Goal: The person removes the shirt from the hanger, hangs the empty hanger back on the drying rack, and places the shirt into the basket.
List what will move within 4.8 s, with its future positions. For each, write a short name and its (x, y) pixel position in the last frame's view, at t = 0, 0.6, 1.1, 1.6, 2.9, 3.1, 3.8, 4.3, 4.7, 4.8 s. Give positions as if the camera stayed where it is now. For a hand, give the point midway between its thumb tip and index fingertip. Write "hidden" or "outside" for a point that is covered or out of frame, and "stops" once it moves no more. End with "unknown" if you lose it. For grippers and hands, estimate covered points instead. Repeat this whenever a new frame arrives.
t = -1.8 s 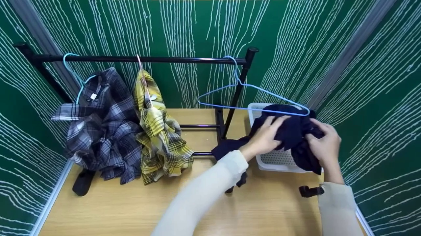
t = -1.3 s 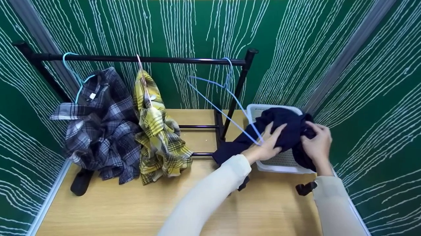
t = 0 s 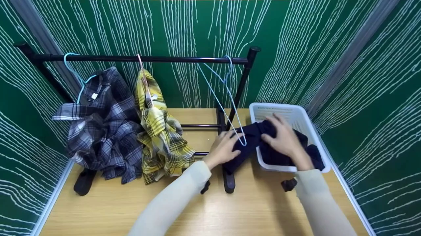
dark navy shirt: (272, 144) (274, 142) (277, 144) (277, 143) (281, 140) (281, 140) (281, 139) (280, 143) (284, 144) (284, 144)
left hand: (251, 141) (235, 143) (237, 143) (255, 136) (284, 158) (284, 160) (280, 156) (249, 156) (221, 154) (217, 155)
right hand: (273, 125) (259, 137) (261, 139) (282, 129) (288, 147) (287, 148) (288, 144) (284, 133) (272, 131) (272, 131)

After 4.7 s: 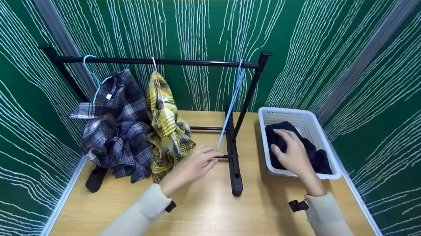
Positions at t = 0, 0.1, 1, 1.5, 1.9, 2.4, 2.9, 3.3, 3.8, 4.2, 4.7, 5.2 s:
yellow plaid shirt: (170, 134) (170, 134) (170, 134) (170, 134) (170, 134) (171, 137) (171, 136) (172, 137) (176, 136) (181, 132) (186, 130) (192, 132)
pink wire hanger: (159, 90) (159, 90) (159, 90) (159, 90) (159, 90) (159, 90) (159, 90) (162, 97) (167, 100) (172, 94) (179, 91) (193, 95)
left hand: (229, 157) (225, 158) (170, 105) (153, 85) (156, 79) (159, 77) (161, 83) (157, 87) (156, 89) (159, 84) (164, 79) (175, 80)
right hand: (282, 136) (281, 135) (264, 121) (242, 120) (236, 120) (228, 127) (227, 130) (227, 131) (231, 130) (235, 129) (241, 123) (242, 111)

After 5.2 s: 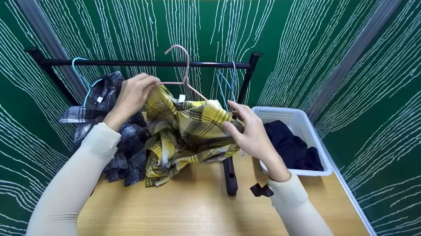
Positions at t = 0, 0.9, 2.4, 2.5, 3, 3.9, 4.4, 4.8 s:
yellow plaid shirt: (185, 133) (192, 140) (191, 144) stops
pink wire hanger: (185, 96) (196, 108) (198, 115) (198, 115) (197, 115) (195, 115) (193, 116) (190, 114)
left hand: (167, 82) (175, 98) (186, 104) (189, 103) (199, 100) (204, 96) (202, 98) (198, 95)
right hand: (235, 110) (232, 117) (235, 124) (234, 124) (233, 124) (228, 123) (229, 124) (238, 127)

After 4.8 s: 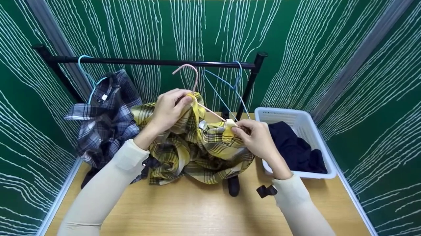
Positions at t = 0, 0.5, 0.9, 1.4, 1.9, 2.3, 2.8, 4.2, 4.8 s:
left hand: (202, 95) (201, 95) (200, 95) (197, 93) (197, 93) (195, 90) (197, 93) (203, 100) (205, 102)
right hand: (241, 128) (250, 129) (256, 132) (259, 137) (258, 140) (253, 144) (246, 150) (232, 118) (227, 120)

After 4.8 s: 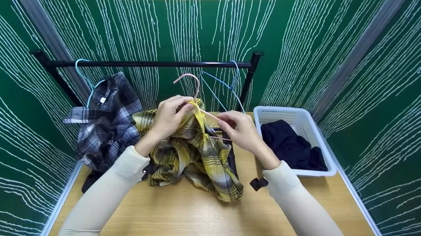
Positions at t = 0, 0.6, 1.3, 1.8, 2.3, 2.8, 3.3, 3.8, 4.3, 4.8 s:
yellow plaid shirt: (190, 151) (192, 151) (191, 151) (191, 151) (191, 152) (191, 153) (190, 156) (188, 157) (190, 164) (192, 165)
pink wire hanger: (195, 119) (199, 117) (208, 113) (217, 113) (229, 112) (237, 111) (245, 110) (253, 109) (256, 105) (254, 105)
left hand: (203, 102) (204, 102) (200, 101) (201, 103) (201, 104) (199, 105) (196, 108) (191, 111) (193, 124) (196, 139)
right hand: (225, 119) (230, 117) (240, 114) (249, 114) (261, 112) (269, 110) (278, 110) (287, 109) stops

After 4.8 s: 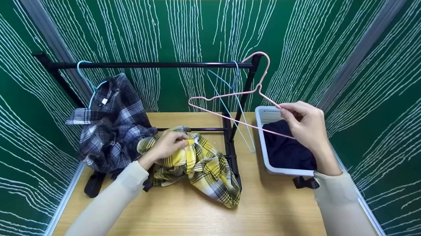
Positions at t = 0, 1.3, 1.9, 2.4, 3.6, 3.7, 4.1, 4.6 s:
pink wire hanger: (256, 106) (248, 109) (235, 105) (218, 97) (219, 102) (220, 102) (227, 103) (227, 103)
left hand: (198, 140) (166, 56) (164, 65) stops
right hand: (289, 107) (282, 111) (267, 105) (242, 100) (240, 109) (242, 108) (251, 109) (257, 112)

